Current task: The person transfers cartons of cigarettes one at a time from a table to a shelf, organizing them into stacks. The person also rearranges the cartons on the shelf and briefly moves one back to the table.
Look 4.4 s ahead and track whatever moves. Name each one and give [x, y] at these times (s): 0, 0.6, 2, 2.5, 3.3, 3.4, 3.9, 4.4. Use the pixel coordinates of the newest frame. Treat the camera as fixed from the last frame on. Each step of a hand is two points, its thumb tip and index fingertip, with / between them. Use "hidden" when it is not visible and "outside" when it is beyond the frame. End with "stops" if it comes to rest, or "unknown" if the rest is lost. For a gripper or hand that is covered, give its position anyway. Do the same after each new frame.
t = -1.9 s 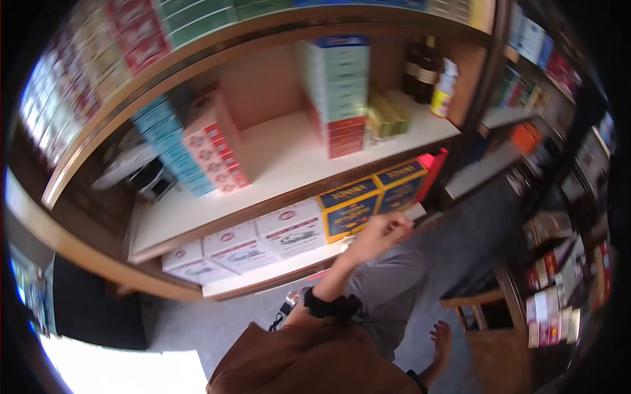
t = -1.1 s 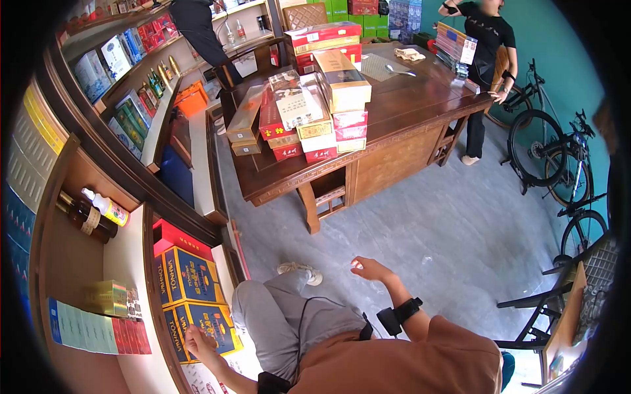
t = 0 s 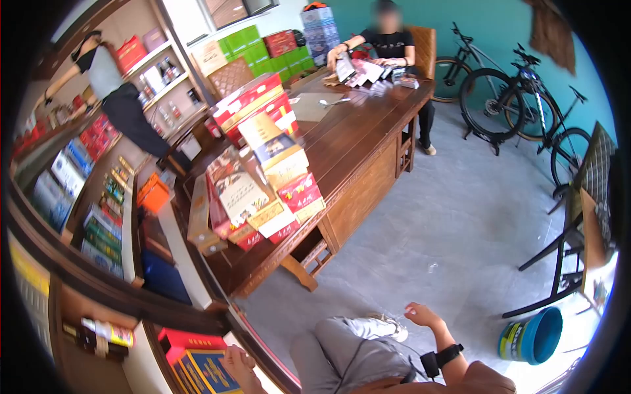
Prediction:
dark red YunYan carton: [246, 96] [246, 96] [246, 96] [246, 96] [246, 96] [246, 96] [254, 88] [272, 75]
stack of red and gold cartons: [258, 117] [258, 117] [258, 117] [258, 117] [258, 117] [277, 105] [282, 106] [294, 101]
left hand: [230, 346]/[237, 355] [168, 292]/[180, 302] [349, 52]/[352, 58] [295, 66]/[289, 67] [295, 74]/[290, 82] [297, 73]/[292, 81] [310, 70]/[304, 75] [321, 72]/[315, 76]
right hand: [404, 316]/[406, 310] [347, 289]/[350, 286] [481, 180]/[480, 182] [397, 107]/[396, 108] [300, 121]/[287, 110] [298, 121]/[285, 111] [304, 120]/[294, 109] [321, 126]/[321, 111]

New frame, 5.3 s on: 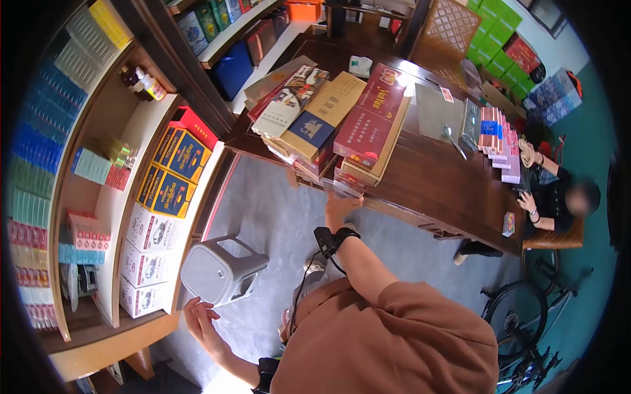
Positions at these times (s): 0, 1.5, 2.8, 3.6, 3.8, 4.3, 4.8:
stack of red and gold cartons: [373, 163] hidden hidden [339, 169] stops
left hand: [199, 306]/[199, 298] [127, 284]/[134, 289] [115, 105]/[115, 106] [130, 130]/[128, 135] [143, 153]/[141, 156] [146, 214]/[146, 216] [168, 240]/[171, 240]
right hand: [330, 190]/[362, 195] [258, 177]/[265, 177] [283, 245]/[287, 251] [251, 378]/[267, 387] [272, 241]/[285, 231] [270, 277]/[276, 272] [264, 259]/[272, 250]

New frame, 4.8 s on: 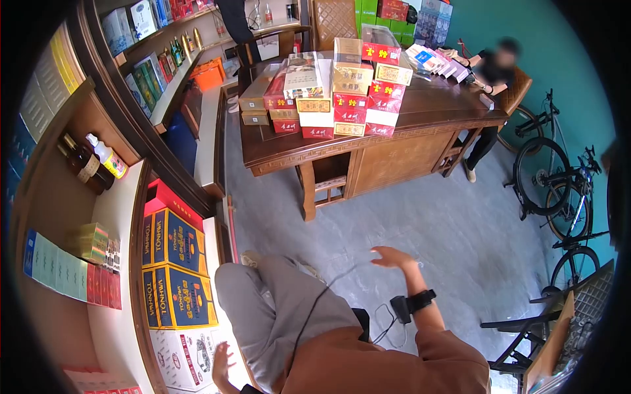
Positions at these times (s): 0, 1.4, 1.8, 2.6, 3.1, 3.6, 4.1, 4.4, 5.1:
shiny gold carton: [87, 241] [92, 242] [120, 241] [216, 257] [209, 246] [120, 227] [87, 244] [82, 242] [82, 242]
left hand: [226, 345]/[228, 344] [264, 387]/[262, 384] [219, 385]/[214, 379] [180, 312]/[178, 300] [179, 341]/[183, 342] [179, 345]/[185, 346] [175, 356]/[173, 353] [179, 354]/[174, 349] [185, 313]/[185, 308]
right hand: [374, 262]/[371, 248] [92, 241]/[96, 234] [146, 239]/[149, 225] [271, 239]/[262, 229] [264, 243]/[258, 233] [157, 218]/[157, 212] [95, 239]/[106, 224] [107, 276]/[98, 244] [220, 283]/[178, 311]

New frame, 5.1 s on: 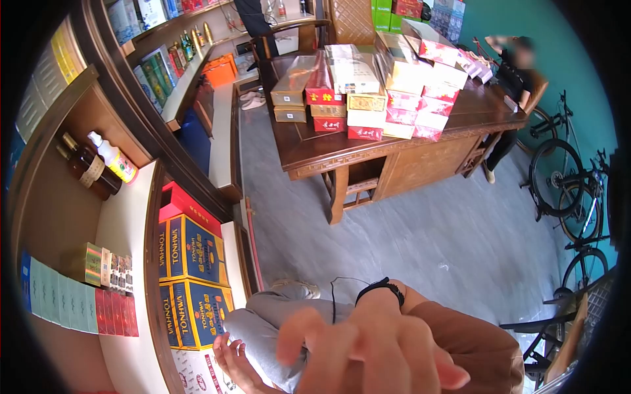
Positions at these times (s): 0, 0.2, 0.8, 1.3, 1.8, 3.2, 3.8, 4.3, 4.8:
dark red YunYan carton: [430, 42] [430, 42] [430, 42] [430, 42] [430, 42] [430, 38] [439, 26] [169, 375] outside
left hand: [224, 347]/[221, 339] [230, 351]/[226, 342] [234, 355]/[227, 346] [222, 359]/[222, 352] [225, 356]/[222, 350] [221, 360]/[226, 350] [226, 354]/[225, 349] [222, 379]/[224, 380] outside
right hand: [427, 381]/outside [468, 381]/outside [337, 224]/[332, 227] [357, 143]/[383, 125] [388, 120]/[418, 102] [420, 51]/[453, 43] [502, 78]/[501, 73] [233, 358]/[200, 307] outside/[137, 391]

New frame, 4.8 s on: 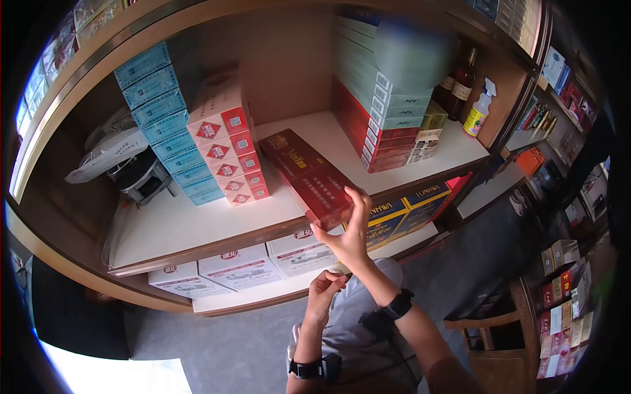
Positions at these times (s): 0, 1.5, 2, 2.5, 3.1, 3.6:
dark red YunYan carton: [308, 177] hidden hidden hidden [334, 159] [330, 162]

